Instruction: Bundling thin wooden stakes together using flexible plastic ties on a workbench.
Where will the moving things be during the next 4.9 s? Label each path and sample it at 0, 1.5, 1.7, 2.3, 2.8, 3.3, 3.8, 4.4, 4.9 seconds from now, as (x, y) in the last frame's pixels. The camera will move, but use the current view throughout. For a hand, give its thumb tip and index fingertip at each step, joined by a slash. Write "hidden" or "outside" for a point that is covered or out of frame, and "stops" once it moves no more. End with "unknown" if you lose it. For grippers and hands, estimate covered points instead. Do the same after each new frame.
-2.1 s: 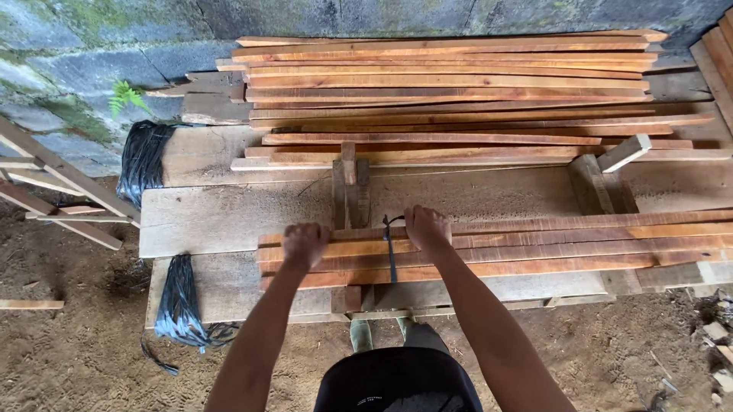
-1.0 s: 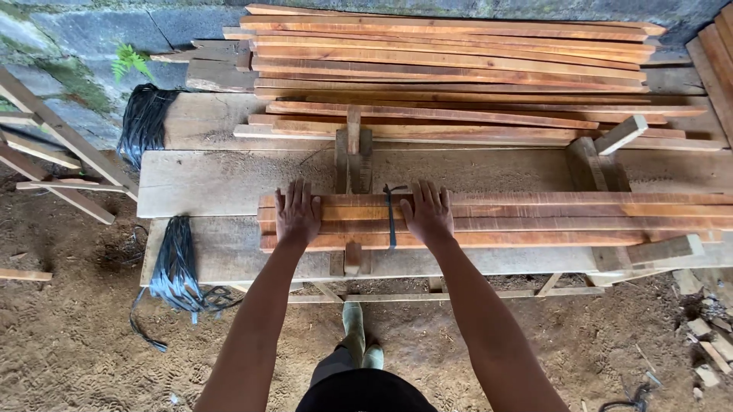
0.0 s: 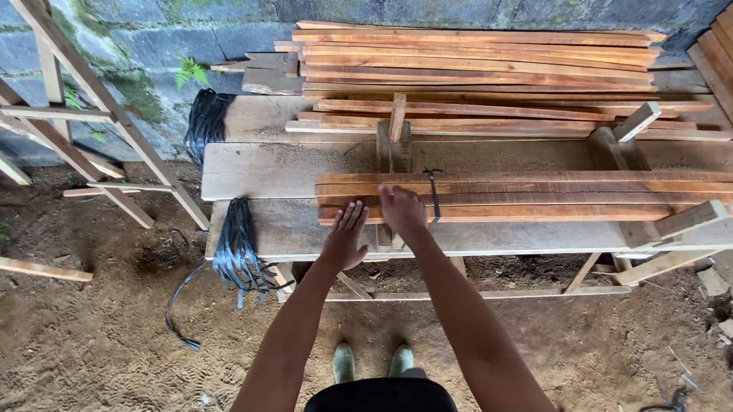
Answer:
black plastic tie strip: hidden hidden hidden (277, 229) (375, 168) (465, 221) (524, 201) (574, 164) (583, 133)
left hand: (366, 249)/(366, 207) (245, 242)/(243, 233) (241, 235)/(236, 228) (272, 226)/(272, 215) (383, 238)/(386, 231) (464, 222)/(467, 218) (494, 189)/(494, 187) (514, 135)/(513, 139) (529, 109)/(525, 112)
right hand: (376, 188)/(387, 197) (391, 198)/(398, 200) (391, 198)/(398, 201) (391, 200)/(395, 201) (380, 227)/(378, 226) (469, 227)/(474, 248) (565, 218)/(556, 216) (632, 186)/(625, 180) (652, 161)/(649, 156)

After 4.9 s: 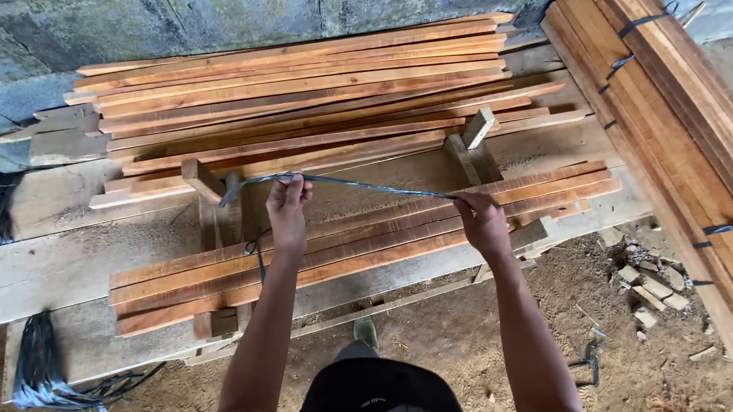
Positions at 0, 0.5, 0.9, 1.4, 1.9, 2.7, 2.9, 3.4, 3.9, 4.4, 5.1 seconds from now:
black plastic tie strip: (372, 188) (394, 178) (407, 173) (451, 154) (475, 155) (472, 150) (466, 148) (468, 163) (458, 183) (477, 189) (477, 214)
left hand: (299, 176)/(300, 178) (383, 181)/(383, 178) (381, 165)/(384, 169) (402, 155)/(406, 155) (420, 157)/(422, 153) (404, 247)/(408, 250) (409, 274)/(411, 278) (404, 266)/(399, 273) (452, 253)/(447, 257) (460, 256)/(462, 263) (467, 284)/(463, 290)
right hand: (455, 202)/(452, 196) (392, 187)/(389, 173) (418, 178)/(410, 174) (481, 154)/(481, 151) (491, 155)/(486, 154) (479, 148)/(474, 147) (470, 145)/(465, 147) (454, 171)/(448, 176) (457, 187)/(448, 194) (480, 184)/(480, 189) (500, 246)/(486, 230)

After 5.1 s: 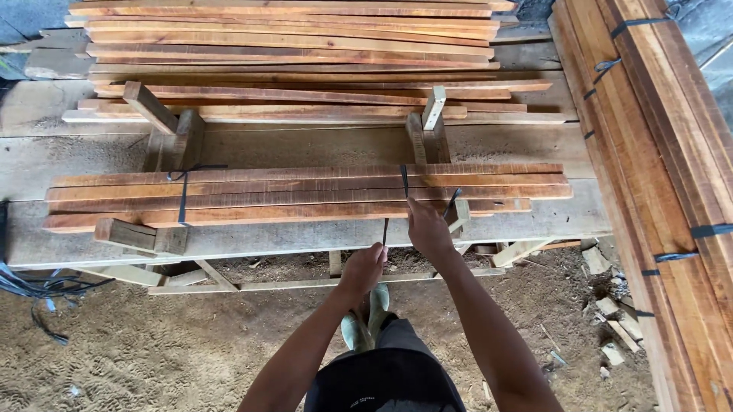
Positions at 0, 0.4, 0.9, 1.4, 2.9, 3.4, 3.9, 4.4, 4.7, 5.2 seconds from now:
black plastic tie strip: (404, 183) (402, 186) (409, 183) (406, 168) (403, 166) (406, 164) (406, 168) (409, 165) stops
left hand: (386, 251)/(383, 258) (389, 255)/(389, 260) (403, 221)/(404, 226) (387, 154)/(416, 169) (403, 153)/(400, 153) (406, 155)/(402, 154) (408, 157)/(409, 154) (412, 155)/(410, 163) (413, 153)/(410, 171) (405, 145)/(406, 142)
right hand: (413, 216)/(407, 200) (404, 211)/(398, 205) (413, 188)/(400, 181) (425, 153)/(418, 152) (421, 140)/(420, 136) (413, 145)/(407, 147) (423, 154)/(419, 156) (414, 145)/(411, 153) (416, 146)/(411, 144) (420, 148)/(413, 139)

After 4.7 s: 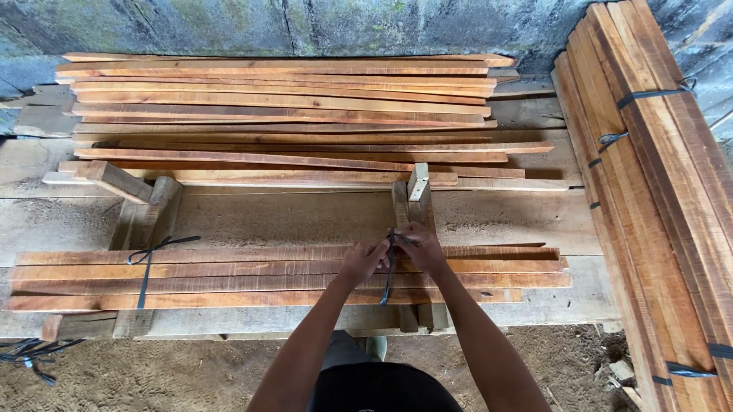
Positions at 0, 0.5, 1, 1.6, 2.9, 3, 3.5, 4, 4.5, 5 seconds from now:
left hand: (392, 243)/(390, 259) (383, 234)/(386, 227) (381, 233)/(384, 230) (381, 241)/(381, 234) (384, 243)/(387, 239) (381, 241)/(384, 237) (384, 244)/(384, 240) (388, 241)/(383, 243) (387, 255)/(383, 259) (384, 242)/(393, 253)
right hand: (396, 234)/(391, 231) (400, 237)/(393, 227) (400, 233)/(399, 226) (403, 224)/(400, 225) (406, 218)/(406, 232) (404, 216)/(408, 228) (390, 239)/(390, 235) (397, 227)/(403, 232) (397, 227)/(404, 231) (398, 220)/(403, 226)

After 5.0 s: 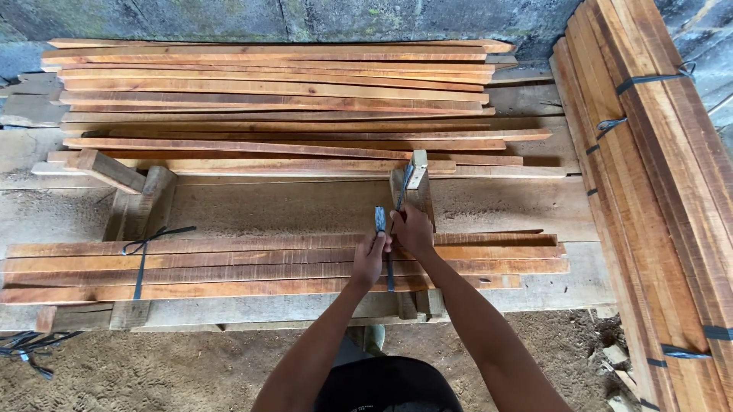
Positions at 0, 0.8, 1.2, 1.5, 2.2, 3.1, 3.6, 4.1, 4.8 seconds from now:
left hand: (382, 233)/(391, 244) (376, 233)/(383, 245) (383, 245)/(392, 247) (384, 246)/(393, 253) (379, 246)/(391, 255) (374, 246)/(386, 253) (374, 238)/(376, 255) (375, 244)/(380, 257) (365, 244)/(365, 256)
right hand: (396, 211)/(401, 217) (396, 181)/(395, 190) (391, 186)/(390, 204) (383, 188)/(385, 205) (360, 203)/(367, 216) (356, 202)/(365, 217) (365, 198)/(372, 212) stops

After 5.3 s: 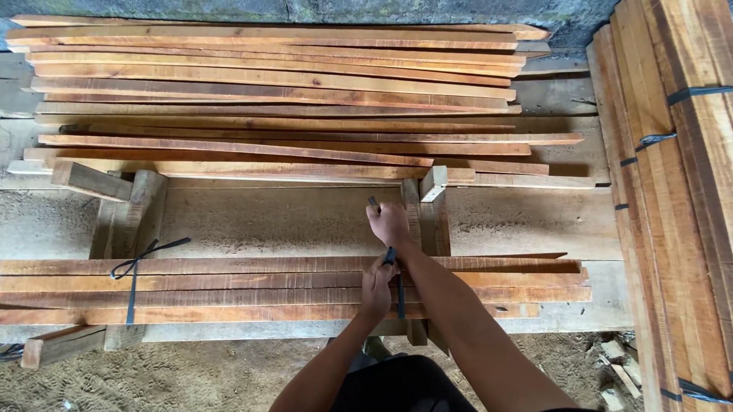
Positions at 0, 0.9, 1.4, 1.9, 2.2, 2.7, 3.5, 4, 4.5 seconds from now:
black plastic tie strip: (397, 265) (394, 270) (398, 266) (402, 260) (407, 254) (404, 261) (405, 267) (405, 260) (409, 256)
left hand: (387, 262)/(399, 275) (385, 270)/(382, 287) (388, 265)/(400, 277) (394, 256)/(402, 267) (403, 239)/(398, 252) (390, 218)/(391, 228) (405, 237)/(396, 257) (408, 240)/(403, 241) (410, 248)/(400, 239)
right hand: (373, 205)/(382, 223) (379, 204)/(386, 219) (368, 211)/(382, 227) (375, 206)/(383, 220) (416, 191)/(415, 212) (416, 269)/(410, 263) (412, 271)/(400, 252) (428, 253)/(418, 238) (425, 245)/(416, 221)

